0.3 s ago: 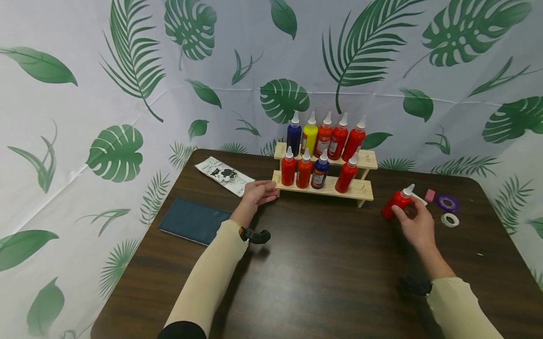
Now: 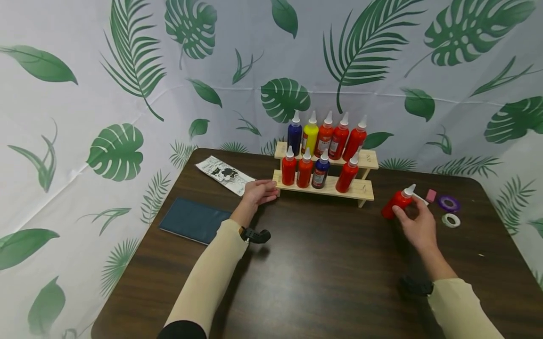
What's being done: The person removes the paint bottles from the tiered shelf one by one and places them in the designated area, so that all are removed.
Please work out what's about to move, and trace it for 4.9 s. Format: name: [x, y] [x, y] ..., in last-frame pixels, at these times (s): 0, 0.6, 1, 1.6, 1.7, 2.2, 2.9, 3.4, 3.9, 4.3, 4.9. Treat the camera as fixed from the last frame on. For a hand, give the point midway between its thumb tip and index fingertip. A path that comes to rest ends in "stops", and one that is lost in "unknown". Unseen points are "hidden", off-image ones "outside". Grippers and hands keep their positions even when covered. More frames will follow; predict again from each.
red paint bottle: [347, 176] [347, 176] [347, 176] [347, 176] [348, 177] [381, 183] [421, 218] [417, 219] stops
right hand: [406, 200] [398, 169] [362, 166] [352, 172] [353, 172] [389, 182] [430, 216] [426, 217] [430, 213] [404, 196] [335, 176]

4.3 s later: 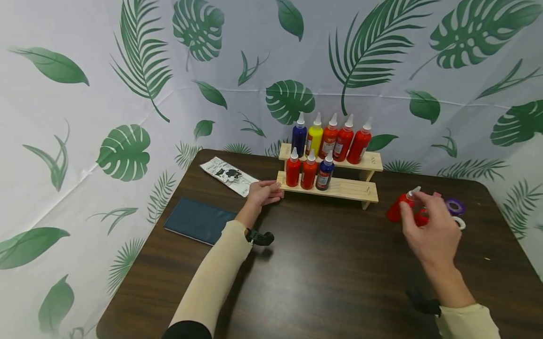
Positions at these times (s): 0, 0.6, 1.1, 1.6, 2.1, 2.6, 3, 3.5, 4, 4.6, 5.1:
blue paint bottle: [325, 173] [325, 173] [325, 173] [330, 180] [379, 211] [435, 242] [436, 241] stops
orange-red paint bottle: [309, 172] [309, 172] [309, 172] [309, 172] [309, 172] [309, 172] [309, 172] [309, 172] [309, 172] [309, 173] [320, 183]
right hand: [409, 198] [340, 178] [329, 171] [333, 179] [382, 211] [439, 241] [442, 239] [427, 213] [329, 178] [311, 164] [324, 175]

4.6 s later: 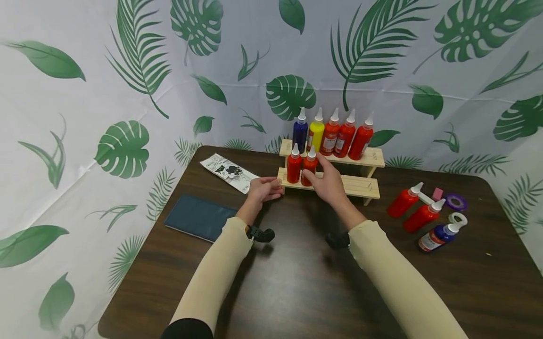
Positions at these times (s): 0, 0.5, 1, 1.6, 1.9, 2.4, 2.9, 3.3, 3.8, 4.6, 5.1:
orange-red paint bottle: [310, 169] [321, 179] [380, 207] [389, 208] stops
red paint bottle: [294, 167] [294, 167] [294, 167] [294, 167] [294, 167] [294, 167] [294, 165] [293, 168] [331, 203] [406, 228] [407, 227]
right hand: [312, 160] [325, 171] [385, 201] [397, 203] [406, 197] [324, 185] [299, 162] [296, 162] [337, 197] [416, 225] [420, 222]

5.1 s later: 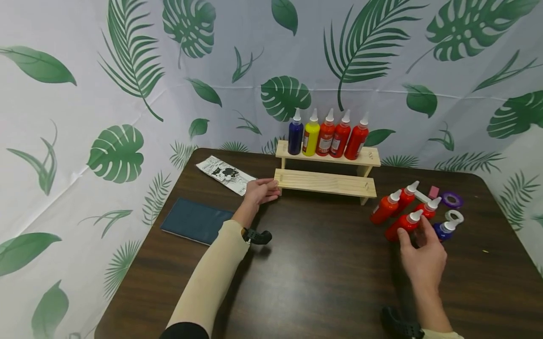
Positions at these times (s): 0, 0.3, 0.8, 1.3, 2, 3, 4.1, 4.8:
red paint bottle: [356, 140] [356, 140] [356, 140] [357, 141] [355, 181] [422, 247] [419, 243] [419, 243]
right hand: [416, 221] [420, 200] [368, 141] [362, 132] [359, 175] [430, 243] [360, 170] [344, 133]

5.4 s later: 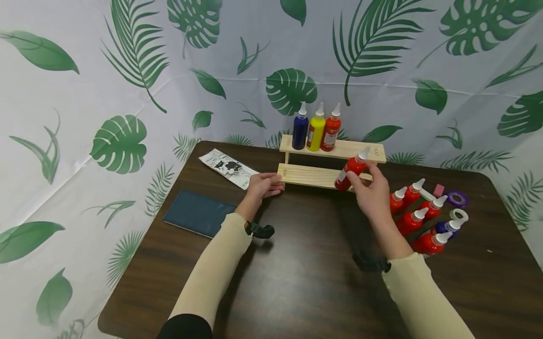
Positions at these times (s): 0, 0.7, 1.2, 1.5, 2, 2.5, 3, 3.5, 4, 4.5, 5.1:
red paint bottle: [351, 171] [437, 270] [460, 258] [460, 250] stops
orange-red paint bottle: [331, 132] [331, 132] [331, 132] [331, 132] [331, 132] [331, 132] [331, 132] [331, 133] [334, 164] [371, 207] [374, 210]
right hand: [357, 166] [445, 267] [469, 254] [466, 249] [512, 244] [372, 162] [341, 128] [333, 128] [337, 161] [372, 206] [377, 209]

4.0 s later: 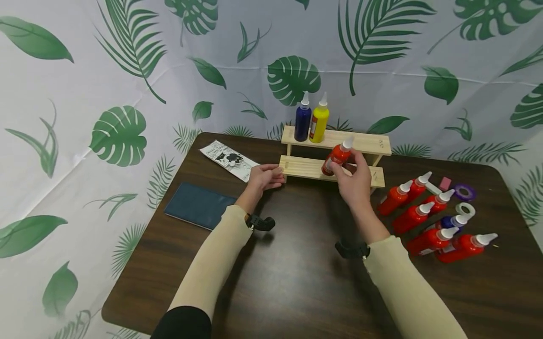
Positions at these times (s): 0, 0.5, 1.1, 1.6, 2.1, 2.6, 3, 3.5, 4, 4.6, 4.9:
orange-red paint bottle: [337, 158] [375, 203] [378, 206] [382, 203] stops
yellow paint bottle: [319, 122] [319, 122] [319, 122] [319, 122] [319, 122] [319, 121] [322, 132] [339, 197] [387, 228] [390, 223] [393, 222]
right hand: [340, 154] [376, 201] [381, 203] [387, 175] [332, 121] [322, 114] [325, 127] [343, 195] [394, 226] [399, 219] [408, 217]

